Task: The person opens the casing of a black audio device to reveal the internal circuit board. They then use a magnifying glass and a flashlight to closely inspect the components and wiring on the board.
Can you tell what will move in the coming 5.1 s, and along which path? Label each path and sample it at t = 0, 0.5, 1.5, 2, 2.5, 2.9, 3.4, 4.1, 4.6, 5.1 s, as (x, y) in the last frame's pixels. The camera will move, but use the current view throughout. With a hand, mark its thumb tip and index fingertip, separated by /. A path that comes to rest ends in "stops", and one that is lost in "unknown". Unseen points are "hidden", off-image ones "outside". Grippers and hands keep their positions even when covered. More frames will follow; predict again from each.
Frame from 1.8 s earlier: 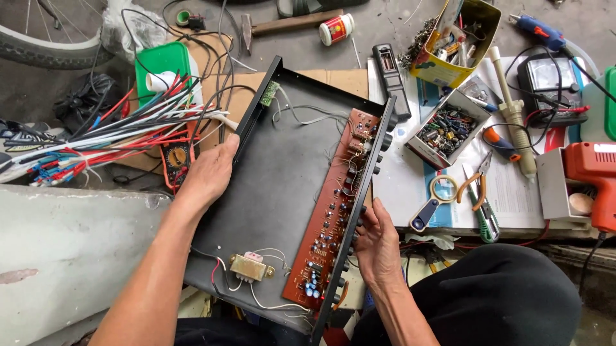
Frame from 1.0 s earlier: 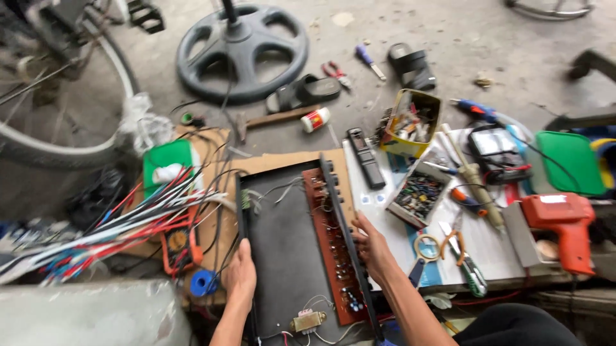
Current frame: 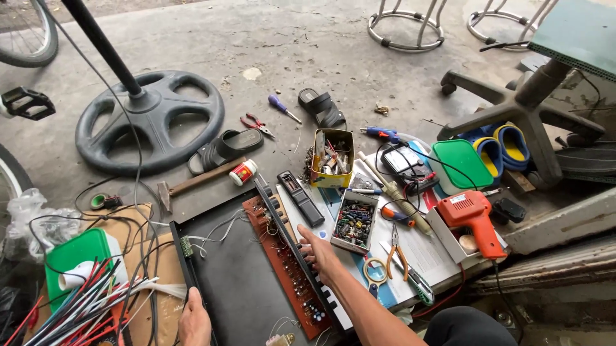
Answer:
cream magnifying glass with dark blue handle: (374, 279) (374, 279) (374, 279) (374, 279) (374, 279) (389, 327) (520, 303) (397, 293) (377, 288) (372, 286)
left hand: (189, 288)/(197, 301) (191, 289)/(198, 299) (245, 296)/(231, 266) unknown
right hand: (299, 227)/(299, 241) (327, 221)/(322, 229) (484, 309)/(479, 294) (369, 294)/(380, 293) (375, 294)/(381, 290) (382, 338)/outside (516, 309)/(507, 321) (397, 307)/(392, 302) (373, 299)/(370, 291) (368, 298)/(365, 295)

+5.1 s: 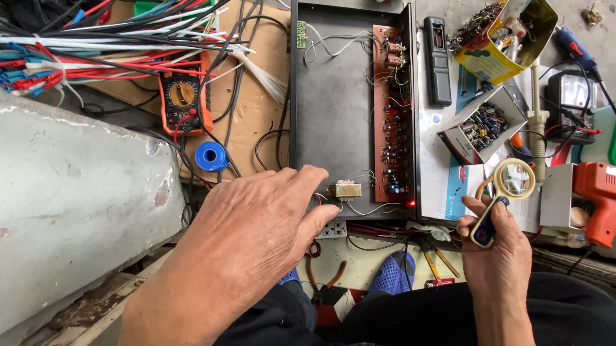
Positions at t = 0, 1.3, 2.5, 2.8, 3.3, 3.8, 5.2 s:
cream magnifying glass with dark blue handle: (504, 196) (500, 194) (470, 193) (457, 196) (415, 214) (414, 213) (452, 205)
left hand: (334, 213)/(314, 192) (339, 212)/(308, 212) (307, 222)/(299, 191) (328, 208)/(322, 176) (358, 197)/(346, 168) (361, 197)/(348, 171) (227, 244)/(221, 230)
right hand: (497, 204)/(482, 199) (499, 202)/(482, 204) (464, 211)/(441, 207) (448, 215)/(427, 215) (408, 229)/(396, 242) (406, 229)/(395, 242) (449, 210)/(435, 210)

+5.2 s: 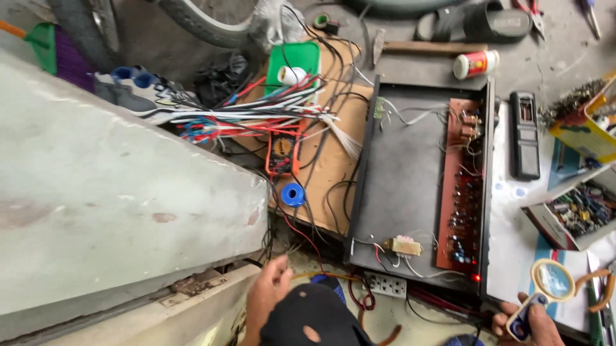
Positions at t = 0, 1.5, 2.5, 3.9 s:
black open audio device chassis with circuit board: (424, 183) (424, 183) (424, 183) (378, 173)
cream magnifying glass with dark blue handle: (541, 296) outside outside outside
left hand: (290, 272)/(288, 259) (264, 319)/(259, 307) (427, 293)/(430, 294) (325, 165)/(326, 153)
right hand: (538, 302)/(520, 298) outside outside outside

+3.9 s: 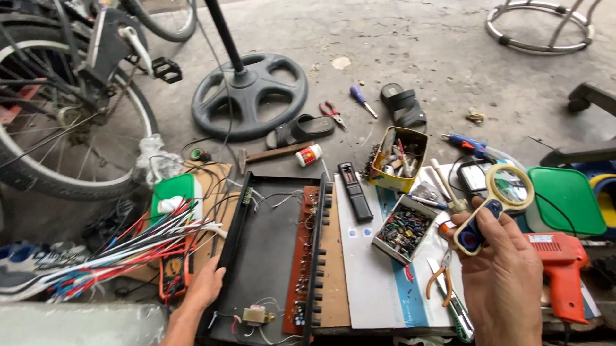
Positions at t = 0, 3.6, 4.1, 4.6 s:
cream magnifying glass with dark blue handle: (496, 204) hidden outside outside
black flashlight with orange rim: hidden hidden (381, 291) outside
right hand: (481, 211)/(479, 205) outside (381, 302)/(390, 268) (267, 334)/(263, 320)

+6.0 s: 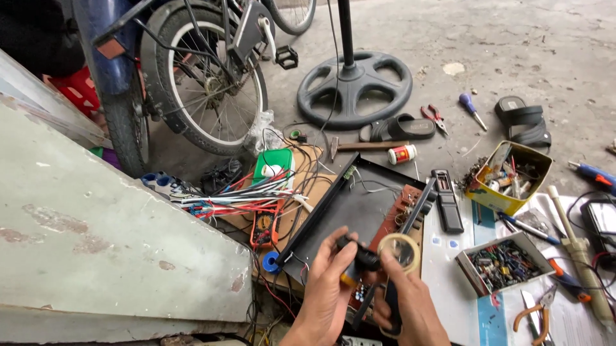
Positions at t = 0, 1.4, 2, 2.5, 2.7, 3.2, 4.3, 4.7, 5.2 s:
cream magnifying glass with dark blue handle: (397, 274) (426, 312) (398, 309) (407, 258) (399, 274) (393, 282) (373, 305) stops
black flashlight with orange rim: (354, 259) (310, 257) (317, 266) (341, 262) (341, 261) (345, 261) (340, 257) stops
left hand: (352, 247)/(346, 230) (312, 257)/(316, 240) (329, 276)/(321, 248) (349, 270)/(345, 237) (350, 269)/(346, 238) (354, 268)/(350, 240) (348, 261)/(338, 239) stops
right hand: (384, 251)/(376, 278) (418, 317)/(407, 319) (396, 312)/(393, 315) (409, 267)/(407, 264) (406, 281)/(401, 279) (398, 291)/(393, 293) (378, 316)/(379, 308) (375, 313)/(373, 308) (376, 315)/(372, 308)

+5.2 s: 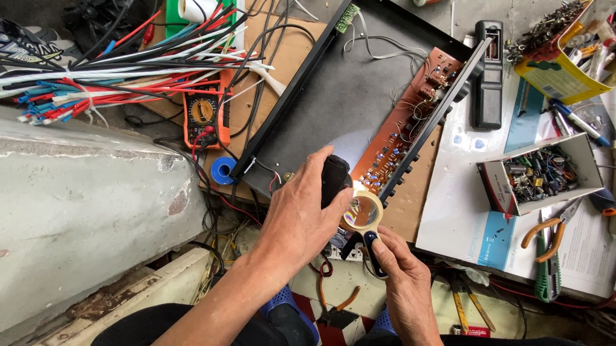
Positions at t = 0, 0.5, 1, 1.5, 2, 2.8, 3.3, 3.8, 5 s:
black flashlight with orange rim: (336, 180) (336, 180) (336, 181) (335, 181) (327, 174) (333, 169) (344, 166) (359, 159) (375, 162)
left hand: (349, 191)/(330, 148) (350, 191)/(331, 150) (348, 192)/(330, 150) (346, 191)/(329, 149) (341, 182)/(322, 150) (346, 177)/(327, 145) (355, 177)/(341, 138) (373, 172)/(358, 140) (385, 179)/(373, 144)

